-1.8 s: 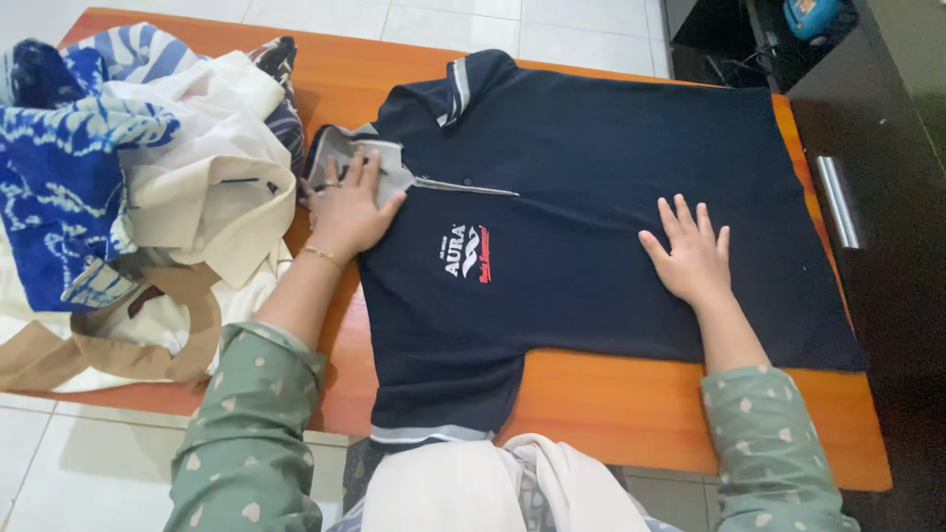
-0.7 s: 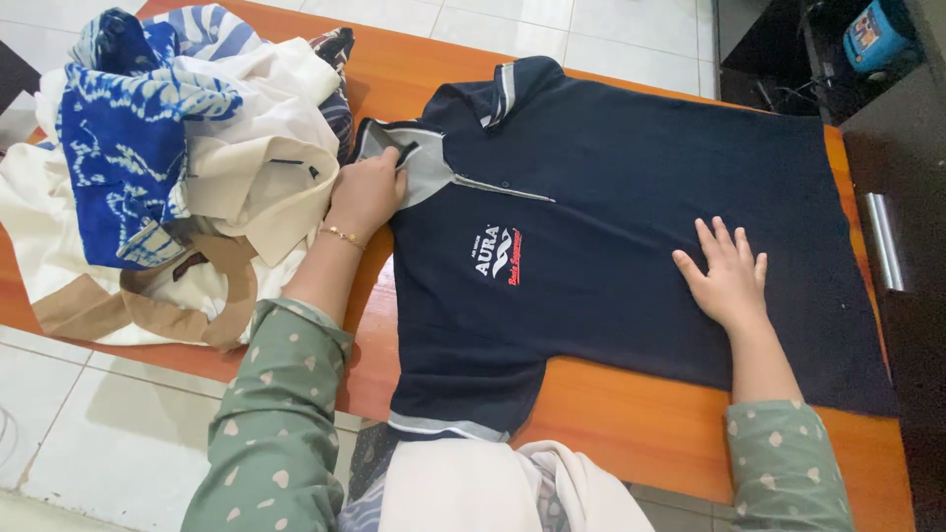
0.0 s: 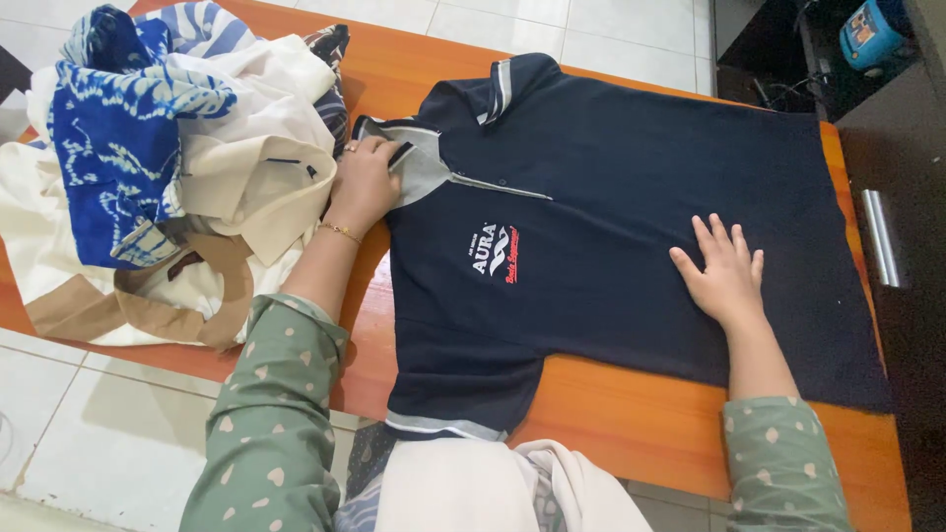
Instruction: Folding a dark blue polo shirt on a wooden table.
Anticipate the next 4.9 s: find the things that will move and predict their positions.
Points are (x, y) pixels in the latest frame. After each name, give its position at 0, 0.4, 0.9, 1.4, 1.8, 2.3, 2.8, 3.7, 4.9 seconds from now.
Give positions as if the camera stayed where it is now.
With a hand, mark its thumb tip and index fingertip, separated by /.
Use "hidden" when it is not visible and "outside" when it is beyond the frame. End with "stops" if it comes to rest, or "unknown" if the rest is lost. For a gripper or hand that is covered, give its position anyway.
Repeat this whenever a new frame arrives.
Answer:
left hand: (392, 176)/(398, 145) (432, 165)/(427, 152) (427, 147)/(416, 141) (398, 158)/(372, 151) (393, 172)/(380, 158) (481, 217)/(473, 164) (482, 230)/(470, 184) (513, 283)/(517, 231) (551, 333)/(566, 274)
right hand: (675, 250)/(696, 223) (678, 250)/(698, 223) (678, 251)/(698, 224) (680, 251)/(700, 225) (680, 250)/(701, 224) (684, 251)/(704, 225) (777, 259)/(806, 241) (763, 245)/(783, 222) (775, 315)/(807, 290)

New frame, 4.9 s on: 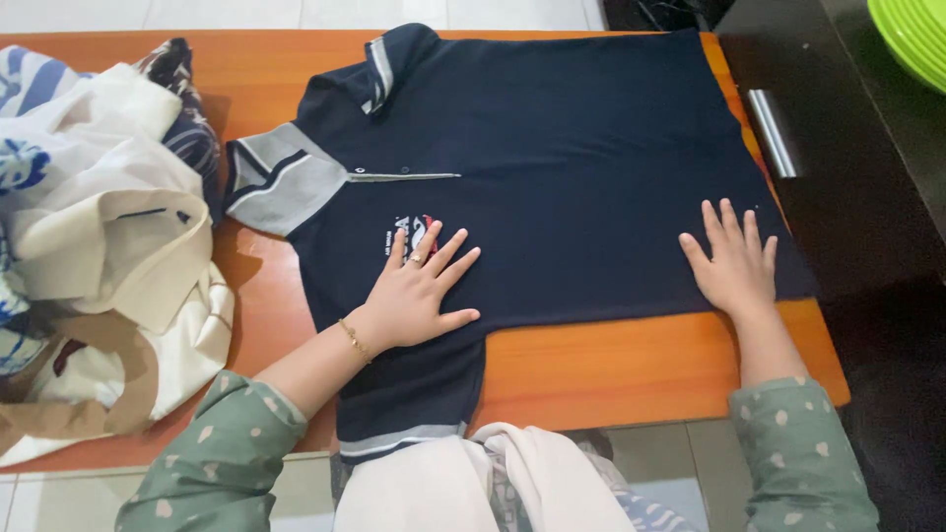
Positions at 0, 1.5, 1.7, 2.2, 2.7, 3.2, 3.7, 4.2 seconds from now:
left hand: (474, 315)/(474, 252) (437, 280)/(427, 227) (403, 261)/(384, 212) (437, 282)/(420, 220) (436, 284)/(429, 230) stops
right hand: (682, 237)/(706, 206) (657, 196)/(674, 170) (656, 197)/(675, 170) (477, 263)/(478, 205) (471, 270)/(465, 224) (472, 271)/(466, 225) (517, 247)/(514, 203) (623, 182)/(654, 154)

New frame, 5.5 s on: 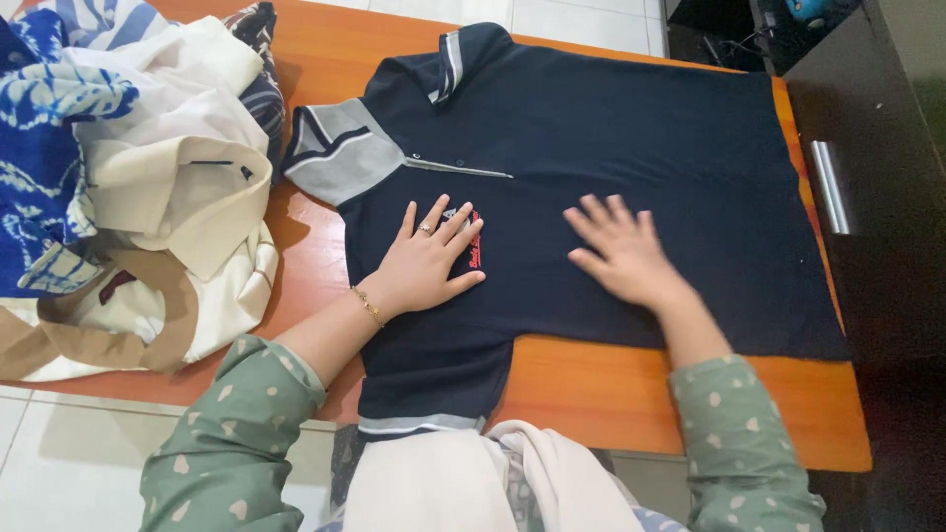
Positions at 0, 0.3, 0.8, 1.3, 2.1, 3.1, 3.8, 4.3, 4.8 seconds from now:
right hand: (578, 259)/(572, 218) (723, 213)/(744, 192) (565, 258)/(569, 214) (701, 217)/(721, 190) (625, 228)/(650, 184) (630, 219)/(661, 177) (715, 213)/(750, 199) (615, 239)/(616, 200) (705, 211)/(737, 194)

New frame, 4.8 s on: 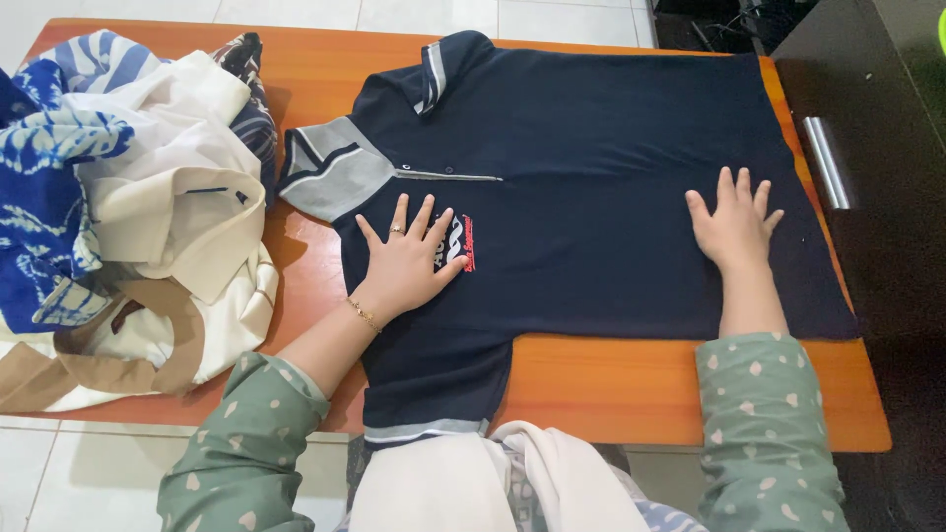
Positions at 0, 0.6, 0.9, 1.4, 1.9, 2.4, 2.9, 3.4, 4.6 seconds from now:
dark blue polo shirt: (553, 204) (553, 204) (553, 204) (553, 204) (553, 204) (553, 204) (553, 204) (553, 204) (546, 180)
left hand: (464, 260)/(448, 211) (464, 260)/(448, 211) (466, 261)/(450, 211) (464, 247)/(443, 187) (465, 260)/(447, 210) (464, 259)/(446, 208) (461, 257)/(442, 206) (453, 243)/(433, 201) (482, 248)/(469, 203)
right hand: (694, 195)/(726, 176) (639, 206)/(650, 176) (709, 193)/(731, 173) (616, 213)/(633, 179) (620, 215)/(630, 182) (723, 196)/(748, 175) (674, 200)/(691, 170) (668, 193)/(694, 171) (645, 221)/(659, 190)

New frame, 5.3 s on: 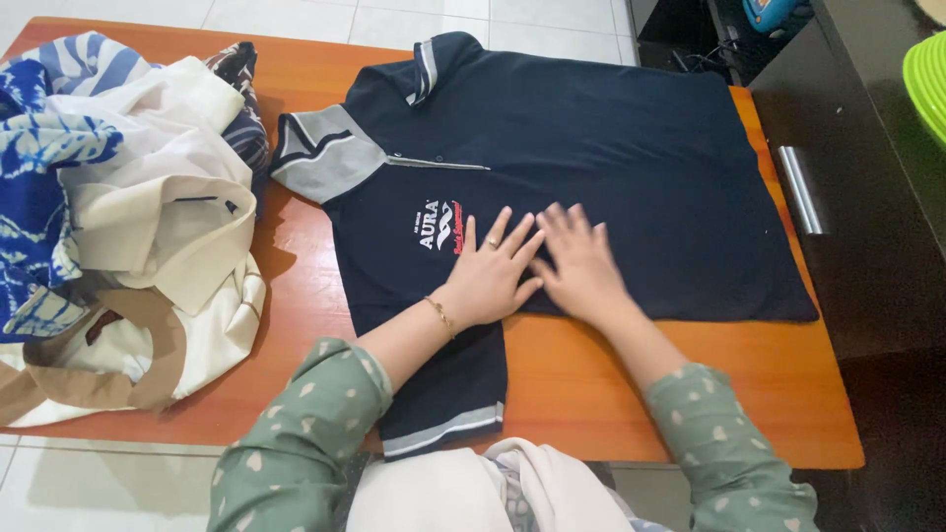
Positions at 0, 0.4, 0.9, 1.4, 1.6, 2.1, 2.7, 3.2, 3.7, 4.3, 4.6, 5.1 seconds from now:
right hand: (542, 258)/(551, 214) (639, 260)/(648, 223) (598, 251)/(621, 211) (673, 243)/(686, 211) (682, 240)/(697, 214) (668, 225)/(688, 203) (452, 256)/(453, 214) (640, 226)/(653, 196) (700, 226)/(722, 208) (680, 223)/(717, 197) (580, 259)/(581, 218) (644, 227)/(665, 195)

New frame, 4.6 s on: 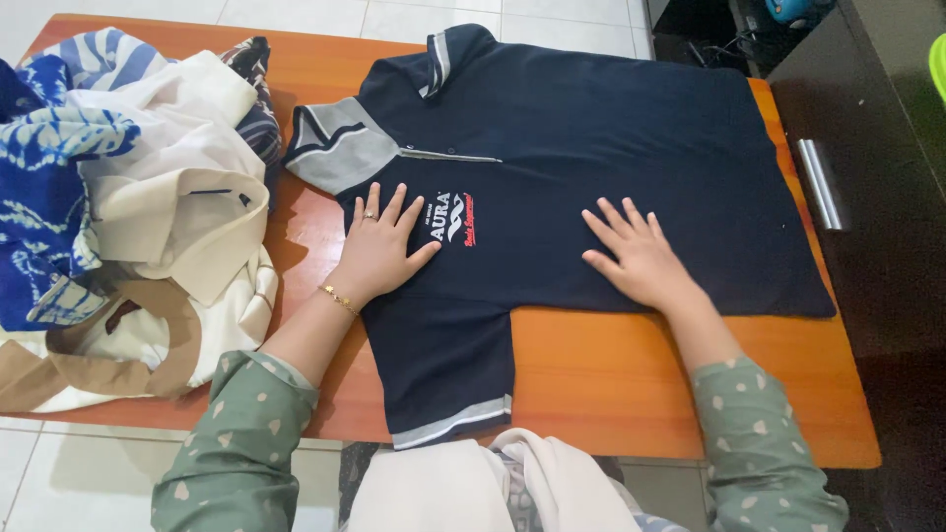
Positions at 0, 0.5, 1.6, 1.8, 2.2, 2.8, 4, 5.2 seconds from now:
right hand: (591, 254)/(593, 213) (658, 222)/(679, 188) (654, 225)/(669, 195) (654, 226)/(668, 196) (655, 226)/(669, 197) (656, 223)/(669, 195) (690, 212)/(709, 191) outside/(734, 505)

